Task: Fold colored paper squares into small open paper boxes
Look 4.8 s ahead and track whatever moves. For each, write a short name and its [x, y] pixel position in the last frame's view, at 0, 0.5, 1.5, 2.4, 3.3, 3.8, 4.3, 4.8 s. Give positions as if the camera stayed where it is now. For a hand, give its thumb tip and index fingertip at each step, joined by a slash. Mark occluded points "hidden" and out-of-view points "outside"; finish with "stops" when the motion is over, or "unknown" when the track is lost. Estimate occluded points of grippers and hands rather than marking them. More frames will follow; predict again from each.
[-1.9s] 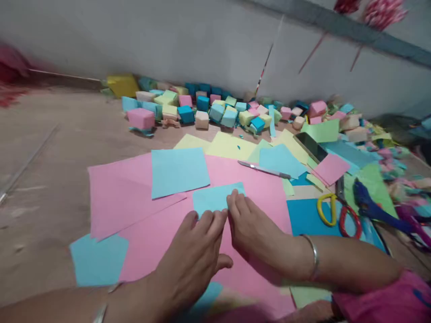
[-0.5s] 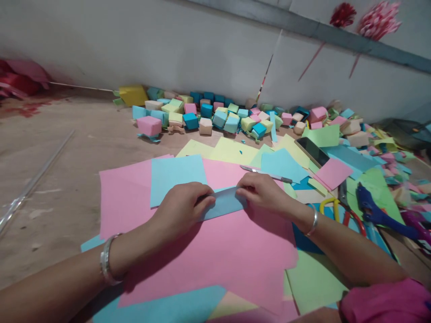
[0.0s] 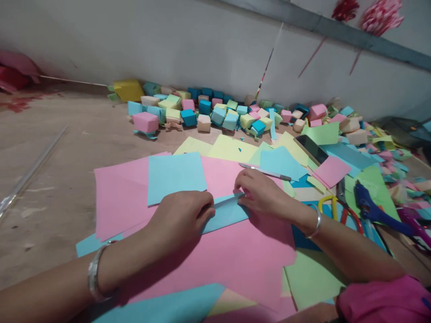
light blue paper square: [224, 213] [226, 207] [223, 202] [225, 198] [221, 200] [222, 200] [224, 197] [224, 197]
left hand: [207, 209]/[204, 218] [211, 203]/[210, 202] [207, 195]/[207, 201] [215, 203]/[221, 206] [195, 236]/[187, 245] [214, 236]/[211, 237] [214, 237]/[213, 225] [212, 235]/[210, 224]
right hand: [241, 198]/[238, 193] [250, 191]/[246, 196] [247, 184]/[243, 192] [238, 188]/[236, 192] [237, 185]/[235, 192] [244, 200]/[235, 193] [264, 228]/[252, 212] [260, 200]/[253, 197]

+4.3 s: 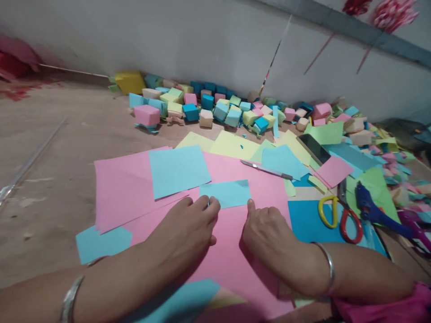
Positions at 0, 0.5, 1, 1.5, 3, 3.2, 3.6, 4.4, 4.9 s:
light blue paper square: [225, 195] [225, 195] [225, 197] [251, 176] [245, 165] stops
light blue paper square: [179, 171] [179, 171] [179, 171] [178, 165] [208, 199] [209, 198] [217, 187] [219, 200] [218, 197]
left hand: [214, 234]/[213, 223] [212, 232]/[210, 222] [205, 228]/[212, 218] [190, 186]/[182, 190] [205, 187]/[207, 173] [210, 186]/[206, 187] [217, 201]/[209, 202] [211, 201]/[217, 201] [208, 191]/[204, 198]
right hand: [264, 227]/[252, 211] [261, 199]/[253, 196] [256, 217]/[246, 212] [267, 199]/[260, 207] [236, 191]/[229, 190] [232, 188]/[231, 191] [232, 182]/[240, 189] [235, 177]/[235, 179] [237, 177]/[238, 180]

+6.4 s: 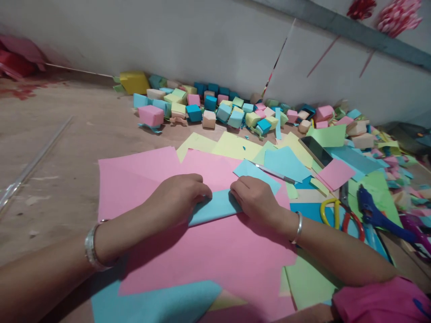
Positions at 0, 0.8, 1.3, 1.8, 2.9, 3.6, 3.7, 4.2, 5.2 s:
light blue paper square: [216, 206] [223, 205] [224, 204] [225, 204] [218, 208] [216, 204] [216, 204] [220, 198] [221, 178]
left hand: [198, 197]/[204, 205] [223, 198]/[211, 202] [215, 213]/[212, 209] [216, 215]/[220, 209] [206, 223]/[224, 206] [216, 253]/[209, 248] [214, 249]/[209, 246] [212, 216]/[212, 223] [214, 172]/[206, 173]
right hand: [245, 206]/[238, 202] [244, 197]/[238, 199] [244, 196]/[239, 199] [231, 228]/[226, 224] [246, 232]/[237, 219] [240, 237]/[223, 215] [243, 235]/[228, 212] [255, 203]/[245, 199] [239, 179]/[238, 183]

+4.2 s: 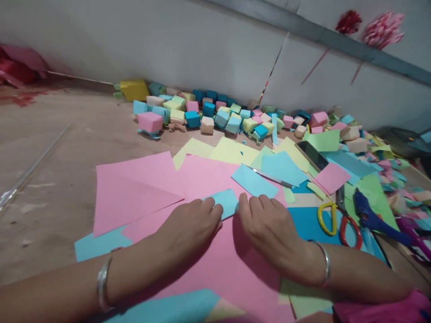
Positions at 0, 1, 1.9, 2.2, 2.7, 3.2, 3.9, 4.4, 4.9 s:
light blue paper square: [219, 203] [219, 184] [216, 200] [216, 203] [224, 204] [218, 203] [225, 174] [213, 198] [213, 190]
left hand: [210, 222]/[211, 228] [213, 178]/[204, 178] [205, 175]/[202, 179] [205, 181]/[210, 176] [213, 205]/[211, 206] [201, 179]/[210, 178] [210, 172]/[203, 159] [212, 210]/[221, 188] [216, 190]/[215, 182]
right hand: [253, 207]/[244, 204] [238, 184]/[236, 188] [234, 194]/[234, 199] [231, 202]/[230, 205] [232, 224]/[233, 230] [239, 225]/[235, 219] [240, 192]/[234, 188] [232, 196]/[237, 178] [240, 189]/[226, 174]

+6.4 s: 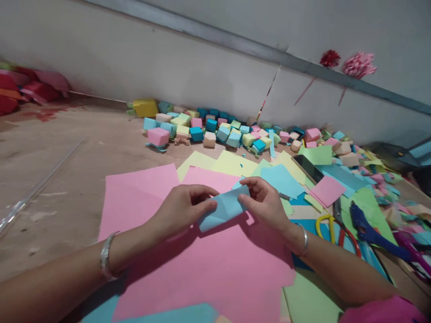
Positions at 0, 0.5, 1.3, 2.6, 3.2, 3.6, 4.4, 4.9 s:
light blue paper square: [224, 207] [219, 223] [221, 221] [223, 223] [223, 223] [221, 221] [215, 222] [222, 211]
left hand: [217, 203]/[220, 200] [215, 211]/[218, 216] [208, 210]/[213, 216] [207, 233]/[217, 226] [212, 234]/[226, 221] [207, 231]/[220, 226] [187, 273]/[186, 283] [222, 276]/[214, 287]
right hand: [240, 198]/[240, 184] [236, 207]/[234, 211] [236, 207]/[237, 214] [237, 207]/[238, 214] [241, 257]/[237, 254] [238, 268]/[231, 250] [237, 267]/[226, 247] [237, 243]/[231, 253]

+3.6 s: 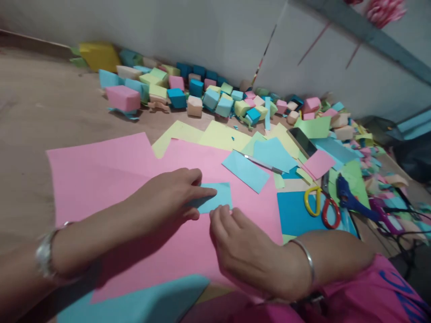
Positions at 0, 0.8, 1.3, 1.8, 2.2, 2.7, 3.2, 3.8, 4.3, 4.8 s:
light blue paper square: [209, 198] [202, 200] [210, 189] [212, 189] [209, 191] [212, 214] [203, 204] [198, 191] [193, 194] [193, 195]
left hand: [194, 209]/[208, 204] [174, 250]/[174, 258] [210, 251]/[203, 262] [203, 211]/[199, 221] [180, 197]/[180, 184] [182, 229]/[180, 198] [192, 195]/[183, 182] [182, 212]/[180, 218] [170, 236]/[186, 228] [171, 244]/[196, 236]
right hand: [228, 242]/[220, 226] [226, 241]/[215, 223] [226, 219]/[220, 228] [222, 211]/[217, 219] [220, 181]/[216, 171] [226, 214]/[225, 190] [229, 194]/[231, 158] [220, 191]/[214, 196] [204, 211]/[216, 213] [210, 201]/[219, 207]

